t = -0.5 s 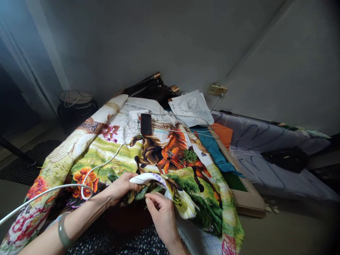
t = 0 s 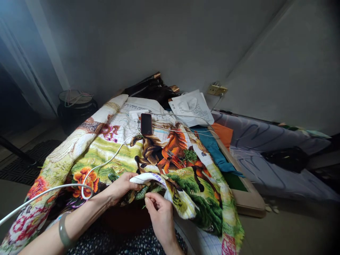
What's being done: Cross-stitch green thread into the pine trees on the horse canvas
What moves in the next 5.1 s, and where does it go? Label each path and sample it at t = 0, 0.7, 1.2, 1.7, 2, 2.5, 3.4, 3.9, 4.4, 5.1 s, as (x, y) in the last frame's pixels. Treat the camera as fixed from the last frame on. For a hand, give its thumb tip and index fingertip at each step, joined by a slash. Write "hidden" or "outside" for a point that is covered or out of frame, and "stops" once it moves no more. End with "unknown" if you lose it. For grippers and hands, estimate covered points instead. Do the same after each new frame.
needle with green thread: (145, 197) (145, 195) (144, 195) (144, 194) (145, 195) (144, 194) (144, 192) (143, 189) (145, 178) hidden
right hand: (147, 197)/(143, 198) (147, 196)/(144, 199) (145, 194)/(144, 198) (145, 193)/(144, 197) (147, 195)/(143, 198) (145, 193)/(143, 197) (146, 193)/(144, 194) (146, 191)/(143, 189) (150, 179)/(148, 182) (166, 157)/(165, 160)

